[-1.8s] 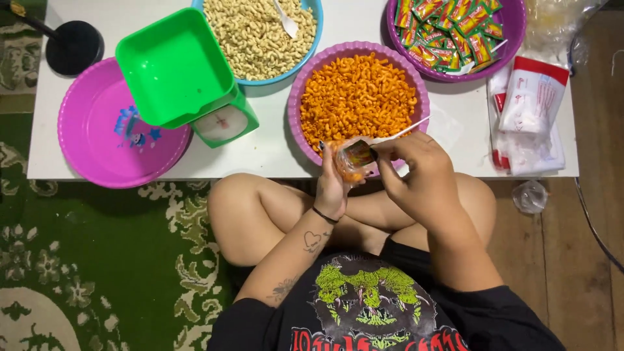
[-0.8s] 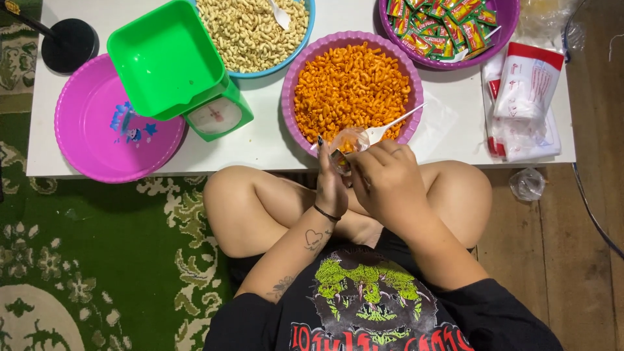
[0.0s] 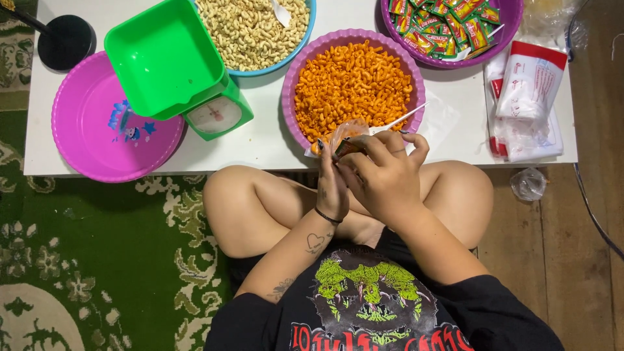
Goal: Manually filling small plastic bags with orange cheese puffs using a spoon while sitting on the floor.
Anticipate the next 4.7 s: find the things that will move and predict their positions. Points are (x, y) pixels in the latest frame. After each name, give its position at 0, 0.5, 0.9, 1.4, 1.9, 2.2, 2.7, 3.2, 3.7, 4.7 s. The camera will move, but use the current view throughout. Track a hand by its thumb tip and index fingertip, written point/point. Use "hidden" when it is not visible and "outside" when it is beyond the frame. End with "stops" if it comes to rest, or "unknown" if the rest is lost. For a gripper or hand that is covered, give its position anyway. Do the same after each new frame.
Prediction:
small clear plastic bag of orange puffs: (348, 144) (347, 155) (349, 151) (356, 157) (351, 152) (350, 151) (347, 152) (353, 155) (365, 160) (365, 148)
green and yellow seasoning sachet: (342, 156) (346, 156) (350, 158) (355, 161) (346, 159) (343, 158) (340, 158) (348, 159) (364, 160) (359, 154)
left hand: (342, 165)/(326, 141) (319, 145)/(341, 142) (330, 135)/(364, 139) (333, 137)/(359, 138) (326, 146)/(347, 143) (322, 142)/(344, 138) (327, 138)/(341, 140) (332, 139)/(336, 146) (354, 177)/(364, 139) (347, 166)/(348, 140)
right hand: (347, 156)/(347, 162) (358, 152)/(359, 157) (351, 157)/(354, 154) (370, 161)/(373, 163) (365, 156)/(364, 153) (350, 173)/(355, 157) (359, 151)/(357, 158) (365, 153)/(354, 154) (385, 138)/(384, 146) (379, 142)/(380, 156)

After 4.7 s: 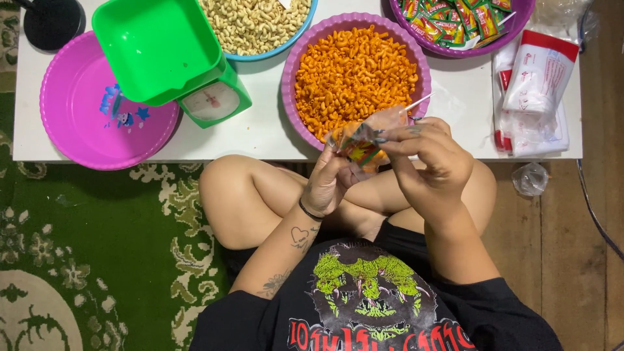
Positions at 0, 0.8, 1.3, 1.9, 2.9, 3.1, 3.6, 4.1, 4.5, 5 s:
small clear plastic bag of orange puffs: (368, 141) (363, 148) (358, 143) (349, 159) (352, 152) (350, 152) (354, 152) (354, 156) (346, 144) (341, 148)
green and yellow seasoning sachet: (362, 147) (362, 156) (353, 148) (335, 163) hidden hidden hidden hidden hidden hidden
left hand: (348, 159)/(350, 131) (333, 137)/(360, 136) (329, 129)/(354, 127) (325, 126)/(354, 137) (329, 141)/(351, 135) (326, 136)/(348, 146) (331, 139)/(352, 147) (333, 134)/(351, 143) (320, 133)/(340, 127) (321, 133)/(343, 126)
right hand: (384, 136)/(385, 150) (390, 151)/(387, 153) (360, 156)/(375, 154) (369, 154)/(380, 129) (434, 150)/(457, 102) (453, 159)/(469, 152) (447, 151)/(456, 152) (375, 165)/(374, 160) (335, 158)/(355, 129) (345, 128)/(350, 117)

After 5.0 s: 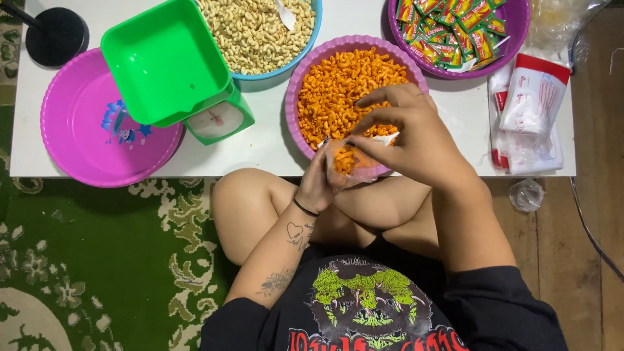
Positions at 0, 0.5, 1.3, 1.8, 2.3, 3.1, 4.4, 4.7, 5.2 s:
small clear plastic bag of orange puffs: (348, 162) (343, 149) (319, 132) (321, 131) (323, 132) (319, 132) (336, 139) stops
white plastic spoon: (383, 139) (383, 139) (399, 129) (399, 131) (387, 133) (389, 134) (352, 128) (346, 132) (344, 133)
left hand: (327, 146)/(348, 140) (318, 136)/(338, 139) (298, 124)/(319, 129) (300, 124)/(319, 130) (301, 118)/(321, 124) (295, 121)/(315, 126) (306, 127)/(325, 124) (306, 124)/(326, 124) (307, 122)/(328, 125)
right hand: (356, 143)/(360, 133) (383, 136)/(392, 140) (436, 106)/(440, 115) (418, 126)/(411, 133) (408, 125)/(397, 133) (416, 127)/(403, 133) (375, 119)/(367, 129) (364, 125)/(361, 130) (356, 129)/(355, 135)

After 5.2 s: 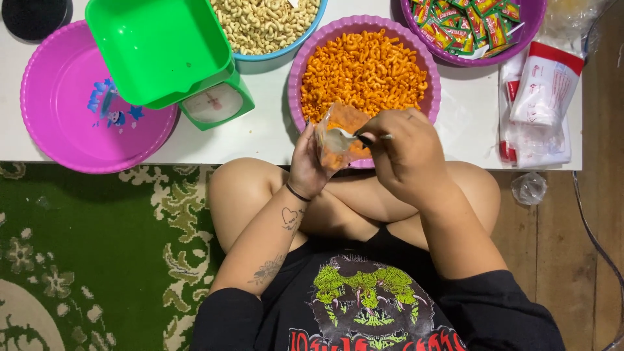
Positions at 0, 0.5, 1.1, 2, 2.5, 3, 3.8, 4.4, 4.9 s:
white plastic spoon: (360, 138) (430, 114) (394, 129) (402, 127) (430, 127) (361, 137) (357, 137) (402, 126) (389, 129)
right hand: (367, 130)/(366, 136) (487, 115)/(473, 112) (410, 121)/(401, 128) (437, 122)/(424, 126) (477, 121)/(462, 119) (367, 127)/(367, 133) (362, 127)/(362, 135) (430, 114)/(418, 125) (407, 123)/(396, 129)

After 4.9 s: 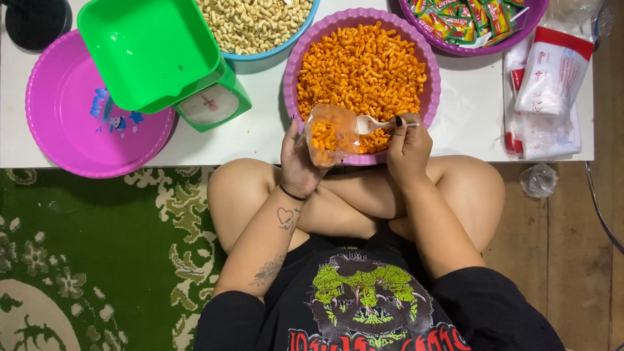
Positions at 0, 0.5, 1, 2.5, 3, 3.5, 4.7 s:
white plastic spoon: (384, 125) (384, 126) (386, 126) (389, 121) (424, 126) (360, 141) (359, 138)
right hand: (402, 118)/(391, 124) (402, 122)/(391, 126) (409, 120)/(394, 125) (421, 113)/(407, 119) (482, 117)/(469, 119) (369, 129)/(366, 131) (369, 124)/(365, 131)

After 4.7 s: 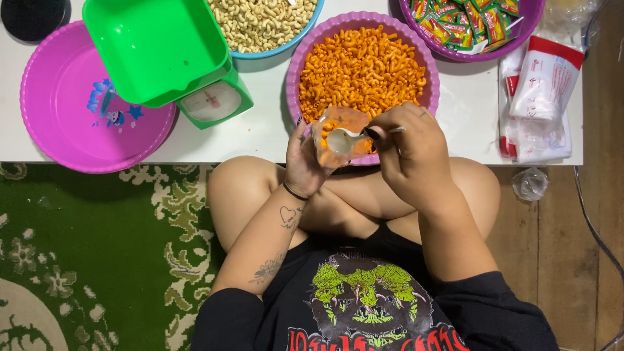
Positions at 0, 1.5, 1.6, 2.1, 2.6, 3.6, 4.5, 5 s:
small clear plastic bag of orange puffs: (339, 137) (329, 133) (329, 133) (338, 136) (342, 141) (340, 141) (312, 127) (300, 124)
white plastic spoon: (365, 136) (387, 127) (388, 126) (450, 126) (375, 131) (358, 133) (374, 148) (384, 134)
left hand: (300, 119)/(328, 121) (293, 119)/(321, 117) (293, 119)/(321, 116) (301, 123)/(330, 114) (303, 122)/(332, 120) (302, 123)/(331, 123) (282, 119)/(309, 113) (271, 115)/(300, 113)
right hand: (375, 121)/(371, 129) (411, 114)/(399, 122) (418, 116)/(407, 121) (512, 117)/(496, 121) (390, 124)/(381, 129) (369, 127)/(362, 133) (390, 139)/(385, 146) (394, 131)/(389, 135)

